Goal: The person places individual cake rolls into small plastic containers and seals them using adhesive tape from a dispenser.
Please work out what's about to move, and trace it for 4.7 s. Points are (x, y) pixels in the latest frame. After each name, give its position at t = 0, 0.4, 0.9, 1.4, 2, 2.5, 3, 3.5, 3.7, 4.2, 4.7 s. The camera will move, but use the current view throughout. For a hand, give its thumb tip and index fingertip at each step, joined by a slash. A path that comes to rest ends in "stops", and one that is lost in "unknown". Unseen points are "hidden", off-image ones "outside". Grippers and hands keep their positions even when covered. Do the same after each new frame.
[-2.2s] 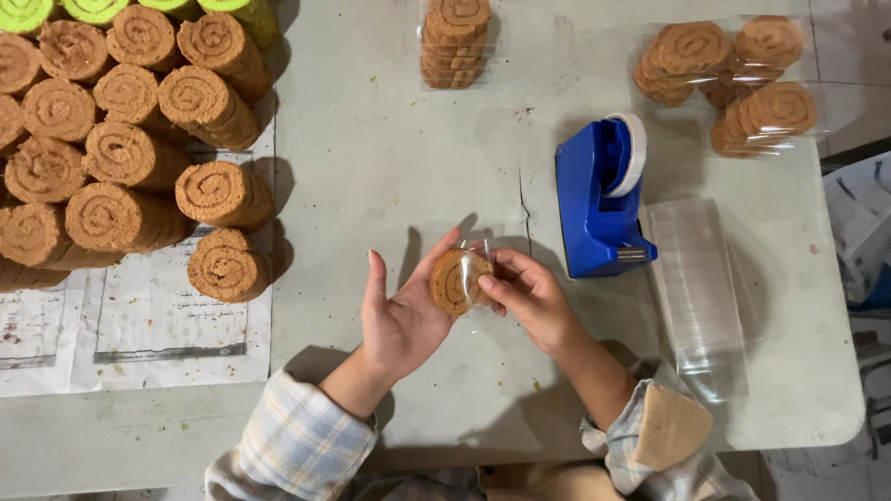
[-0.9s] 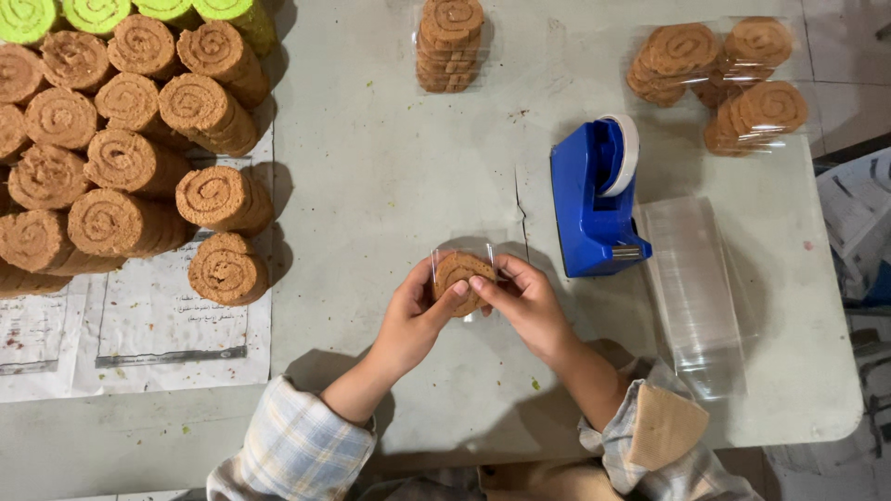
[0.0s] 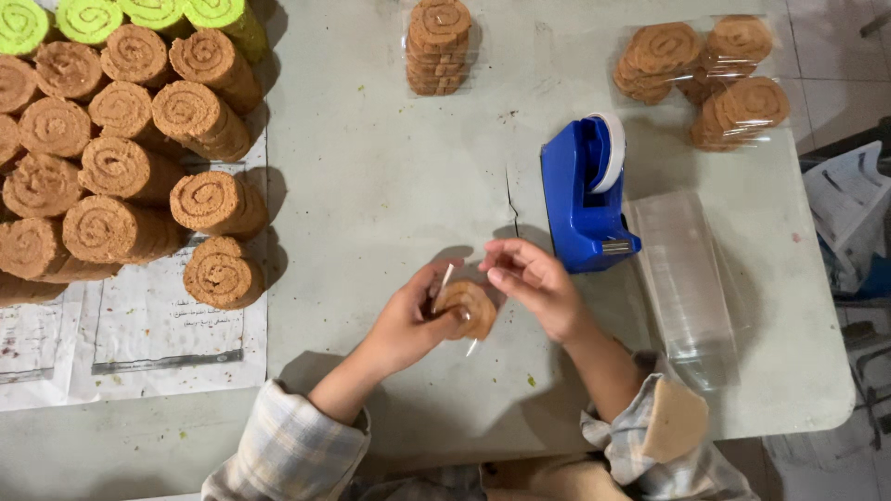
brown cake roll in clear wrapper: (464, 309) (469, 322) (478, 262) (473, 278) (471, 290) stops
left hand: (464, 309)/(460, 262) (467, 330)/(449, 255) (476, 295)/(471, 271) (457, 285)/(462, 267) (466, 295)/(461, 267) (475, 305)/(467, 270) (464, 292)/(468, 269) (464, 288)/(466, 270) (459, 284)/(464, 268) (466, 292)/(465, 269) (473, 299)/(468, 272)
right hand: (491, 274)/(489, 250) (475, 319)/(471, 297) (490, 263)/(494, 250) (475, 308)/(486, 247) (479, 304)/(476, 254) (483, 297)/(478, 262) (481, 302)/(477, 265) (479, 301)/(475, 259) (477, 301)/(473, 258) stops

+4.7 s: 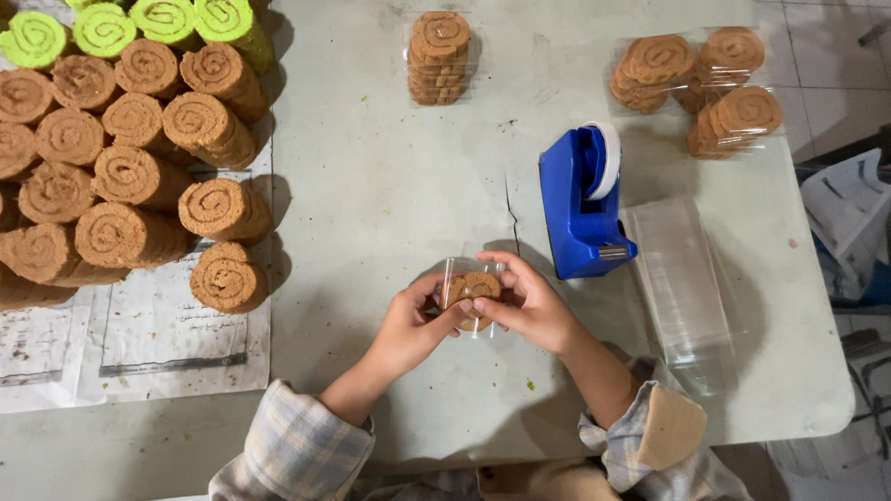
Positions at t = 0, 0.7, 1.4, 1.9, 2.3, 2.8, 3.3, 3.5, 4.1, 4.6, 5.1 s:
left hand: (472, 304)/(468, 277) (472, 311)/(468, 280) (485, 321)/(469, 260) (463, 293)/(464, 276) (455, 282)/(456, 277) (454, 281)/(457, 276) (450, 279)/(453, 273) (454, 280)/(455, 274) (452, 280)/(453, 278) (476, 293)/(471, 285) (466, 293)/(465, 285)
right hand: (477, 309)/(476, 257) (482, 311)/(480, 255) (483, 294)/(485, 245) (471, 302)/(481, 246) (474, 304)/(470, 264) (473, 308)/(468, 277) (471, 302)/(467, 276) (470, 307)/(469, 278) (476, 303)/(472, 273) (474, 307)/(475, 264) (492, 294)/(485, 265)

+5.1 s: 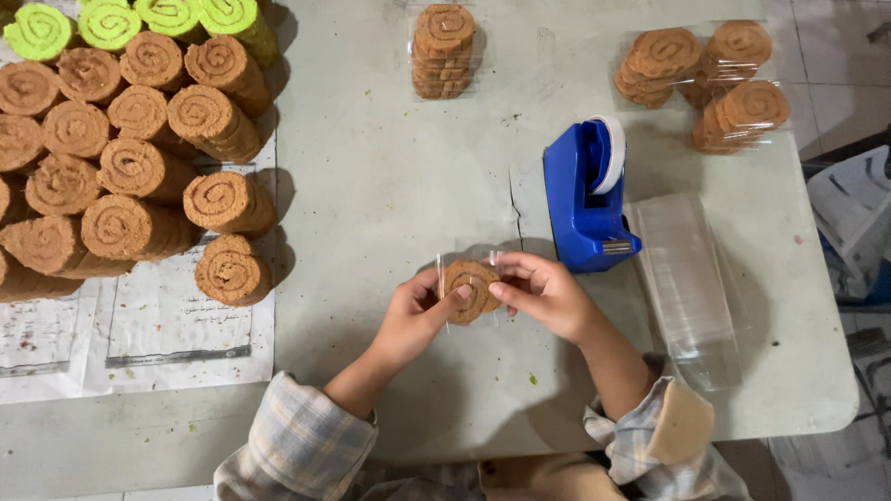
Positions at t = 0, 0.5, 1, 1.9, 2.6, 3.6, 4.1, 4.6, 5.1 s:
right hand: (495, 289)/(488, 260) (488, 289)/(486, 261) (485, 289)/(484, 258) (489, 282)/(486, 259) (482, 302)/(485, 249) (494, 280)/(493, 248) (494, 280)/(492, 250) (505, 275)/(504, 252) (641, 231)/(647, 228)

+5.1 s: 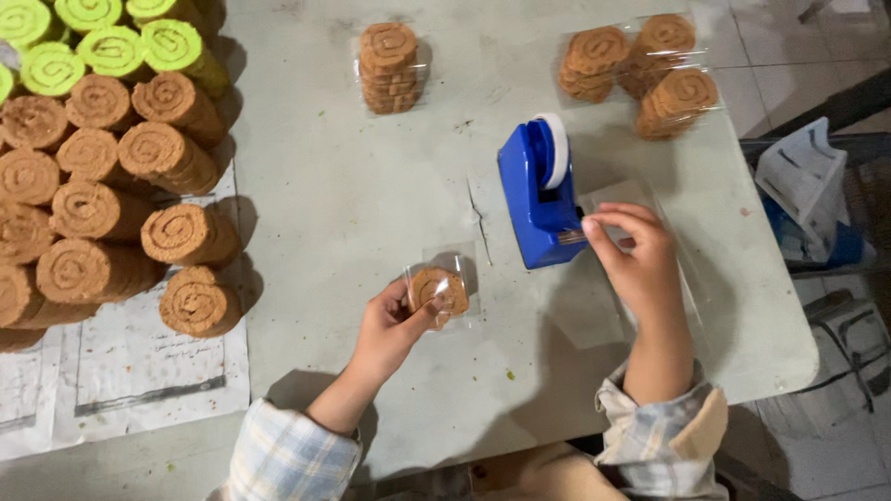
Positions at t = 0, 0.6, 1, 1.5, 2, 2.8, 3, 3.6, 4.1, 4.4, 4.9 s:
small piece of clear tape: hidden hidden (582, 238) (580, 241) (531, 264) (492, 227) (492, 228) (491, 229) (464, 241) (465, 240) (470, 236)
right hand: (590, 219)/(596, 217) (579, 231)/(582, 229) (576, 255)/(580, 254) (574, 252)/(577, 252) (529, 287)/(534, 282) (457, 295)/(495, 233) (458, 294)/(495, 233) (452, 296)/(494, 233) (463, 300)/(457, 296) (456, 299)/(452, 295) (452, 298)/(453, 293)

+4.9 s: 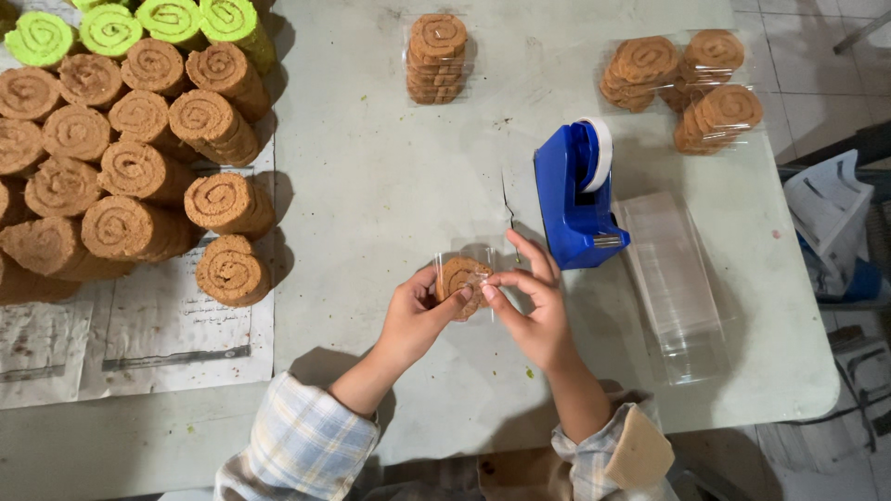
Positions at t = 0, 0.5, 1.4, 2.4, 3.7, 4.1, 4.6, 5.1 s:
brown cake roll in clear wrapper: (464, 285) (465, 284) (478, 300) (456, 255) (443, 246) stops
clear plastic wrapper: hidden hidden hidden hidden (675, 260) (679, 263) (531, 265) (403, 264)
left hand: (472, 290)/(467, 273) (472, 291)/(468, 273) (480, 314)/(479, 291) (441, 269)/(406, 226) (460, 282)/(459, 262) (461, 287)/(461, 269) (479, 325)/(514, 301) (397, 282)/(428, 270)
right hand: (485, 290)/(487, 285) (479, 294)/(485, 285) (499, 281)/(544, 234) (469, 281)/(498, 225) (653, 298)/(650, 295) (662, 297)/(666, 294) (573, 287)/(564, 283) (444, 320)/(438, 300)

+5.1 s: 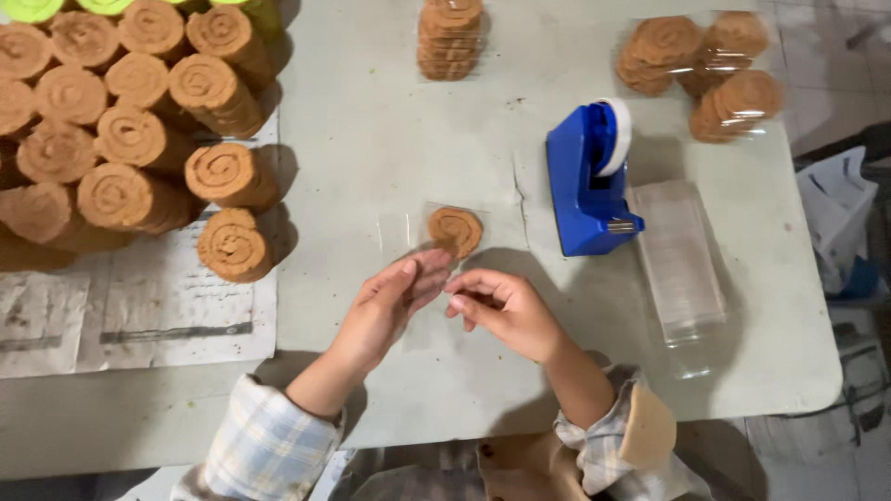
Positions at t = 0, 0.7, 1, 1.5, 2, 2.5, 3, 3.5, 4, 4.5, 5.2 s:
brown spiral cake roll: (230, 248) (230, 248) (230, 248) (225, 257) (330, 247) (470, 264) (494, 284) (480, 261) (480, 284) (482, 285) (474, 270)
clear plastic wrapper: (415, 244) hidden hidden hidden (334, 260) (412, 288) (466, 317) (463, 290) (461, 314) (461, 318) (465, 309)
left hand: (409, 262)/(440, 250) (338, 262)/(365, 248) (336, 268)/(366, 252) (334, 268)/(371, 250) (337, 272)/(385, 253) (387, 245)/(456, 253) (431, 230)/(500, 257) (423, 237)/(474, 229) (436, 236)/(496, 243) (439, 240)/(498, 248) (428, 232)/(491, 240)
right hand: (456, 302)/(450, 281) (266, 280)/(203, 227) (269, 273)/(190, 226) (266, 260)/(167, 237) (330, 287)/(303, 212) (465, 277)/(453, 235) (524, 287)/(488, 275) (462, 308)/(492, 218) (487, 312)/(489, 228) (478, 323)/(492, 237) (478, 342)/(496, 238)

